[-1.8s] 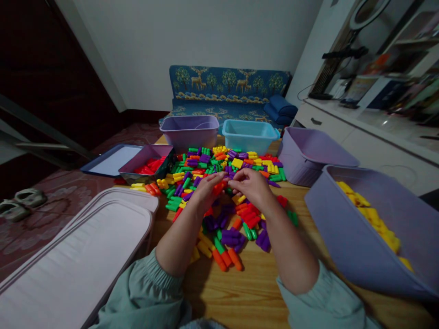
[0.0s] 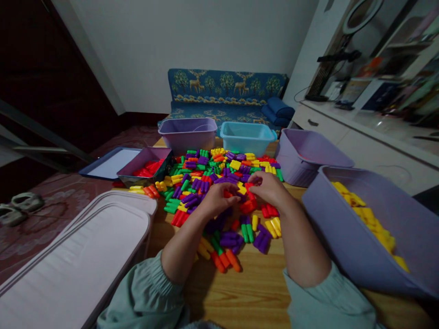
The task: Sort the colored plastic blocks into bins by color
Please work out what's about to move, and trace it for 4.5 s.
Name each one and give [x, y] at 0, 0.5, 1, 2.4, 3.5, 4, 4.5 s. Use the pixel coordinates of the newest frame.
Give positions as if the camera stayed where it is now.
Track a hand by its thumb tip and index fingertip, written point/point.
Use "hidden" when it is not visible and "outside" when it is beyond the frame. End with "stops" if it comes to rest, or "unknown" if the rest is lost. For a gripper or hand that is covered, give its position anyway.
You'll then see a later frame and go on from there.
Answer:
bunch of red blocks: [228, 194] [223, 184] [222, 186] [219, 192] hidden hidden hidden
red block: [250, 190] [232, 177] [240, 175] hidden hidden hidden hidden
left hand: [239, 198]/[240, 191] [231, 178]/[229, 172] [229, 182]/[227, 173] [226, 176]/[227, 180] unknown
right hand: [251, 189]/[249, 184] [231, 179]/[231, 172] [236, 176]/[239, 173] [225, 184]/[221, 178] [220, 187]/[216, 185] [222, 185]/[218, 184] [226, 198]/[220, 179]

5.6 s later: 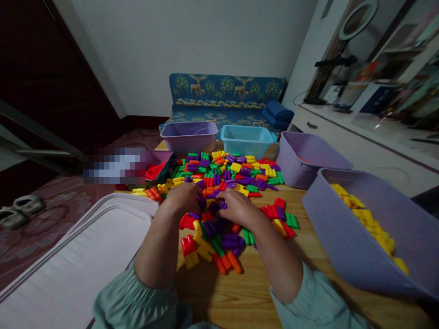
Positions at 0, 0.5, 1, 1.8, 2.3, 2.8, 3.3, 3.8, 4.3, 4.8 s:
bunch of purple blocks: hidden hidden hidden hidden [215, 195] [215, 194] [224, 182] [219, 184] stops
left hand: [195, 209]/[203, 201] [207, 205]/[210, 205] [206, 206]/[204, 196] [202, 201]/[202, 199] [196, 206]/[201, 199] [200, 197]/[204, 192] [217, 179]/[221, 177] [218, 176]/[224, 179] [224, 178]/[225, 179] [221, 175]/[222, 180]
right hand: [221, 211]/[216, 201] [225, 208]/[220, 199] [236, 202]/[231, 194] [227, 208]/[217, 204] [224, 207]/[220, 202] [222, 198]/[220, 194] [225, 181]/[221, 174] [225, 181]/[223, 178] [224, 179]/[223, 177] [231, 173]/[229, 176]

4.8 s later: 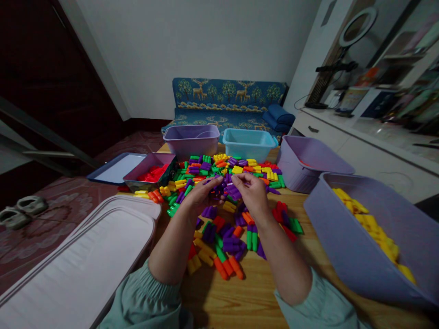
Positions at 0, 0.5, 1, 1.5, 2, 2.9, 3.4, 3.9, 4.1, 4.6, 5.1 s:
bunch of purple blocks: [221, 188] [220, 188] [220, 188] [220, 188] [220, 190] [219, 174] [190, 136] [197, 129] hidden hidden hidden
left hand: [223, 179]/[224, 184] [224, 179]/[225, 183] [222, 179]/[225, 182] [224, 180]/[228, 180] [225, 180]/[228, 183] [221, 165]/[223, 165] [177, 124]/[188, 125] [180, 107]/[191, 117] [190, 124]/[200, 128] [205, 181]/[193, 171] [219, 187]/[212, 181]
right hand: [233, 176]/[231, 179] [236, 178]/[236, 179] [225, 184]/[225, 181] [225, 186]/[224, 179] [223, 186]/[222, 181] [218, 180]/[223, 164] [219, 119]/[211, 127] [220, 106]/[206, 118] [223, 118]/[208, 127] [230, 184]/[228, 181] [228, 189]/[227, 185]

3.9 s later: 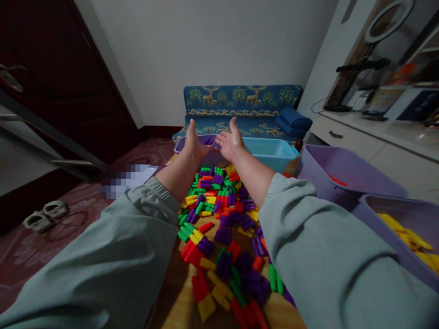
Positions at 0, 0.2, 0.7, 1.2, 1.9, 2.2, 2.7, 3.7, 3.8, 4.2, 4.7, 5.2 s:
left hand: [192, 120]/[202, 129] [202, 137]/[212, 141] [218, 198]/[204, 186] [234, 207]/[225, 198] unknown
right hand: [235, 117]/[218, 129] [238, 130]/[220, 139] [245, 203]/[244, 200] [244, 208]/[242, 203] [245, 211]/[242, 207] [244, 211]/[241, 208] [248, 213]/[243, 204] [235, 234]/[231, 222] [237, 231]/[230, 221] [249, 201]/[251, 197] [246, 222]/[228, 200] [238, 229]/[222, 217]

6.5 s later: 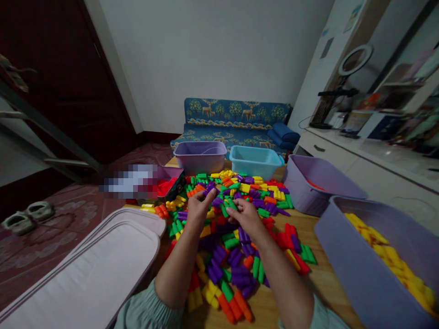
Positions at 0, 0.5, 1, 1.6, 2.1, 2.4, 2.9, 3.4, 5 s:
bunch of green blocks: [217, 203] [221, 197] [216, 201] [219, 198] [228, 201] [230, 202] [229, 202] [229, 201] [253, 152]
green block: hidden hidden [236, 234] [237, 212] [235, 202] [237, 202] [237, 202] hidden hidden
left hand: [218, 191]/[218, 196] [215, 186]/[222, 188] [216, 188]/[218, 190] [220, 193]/[220, 195] [228, 196]/[229, 197] [233, 201]/[232, 196] [230, 199]/[231, 198] [225, 194]/[229, 193] [248, 130]/[250, 138]
right hand: [225, 207]/[228, 206] [233, 201]/[232, 193] [236, 241]/[228, 230] [240, 212]/[237, 212] [231, 206]/[234, 197] [231, 207]/[234, 196] [230, 207]/[233, 193] [230, 204]/[232, 199] [255, 143]/[255, 146]

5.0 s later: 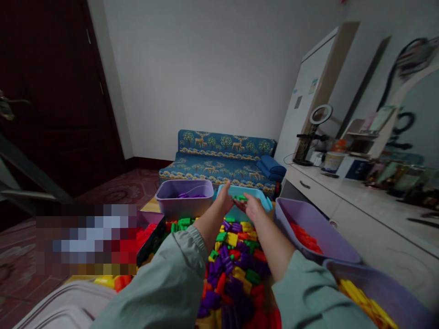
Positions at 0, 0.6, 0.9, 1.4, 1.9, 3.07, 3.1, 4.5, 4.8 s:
bunch of green blocks: hidden hidden [214, 247] [207, 254] [207, 256] [200, 258] [199, 259] [201, 253] [202, 253]
green block: hidden hidden hidden hidden hidden hidden hidden [227, 270] [218, 279]
left hand: [234, 178]/[236, 184] [218, 255]/[226, 238] [210, 266]/[223, 252] [206, 260]/[210, 248] [212, 258]/[208, 267] [197, 267]/[201, 258] [197, 269]/[202, 259] [205, 254]/[203, 247] [206, 256]/[203, 248]
right hand: [241, 190]/[242, 192] [228, 249]/[221, 233] [221, 268]/[216, 246] [257, 255]/[249, 240] [248, 269]/[244, 255] [224, 256]/[223, 249] [223, 257]/[222, 249] [229, 278]/[227, 277] [220, 289]/[218, 285]

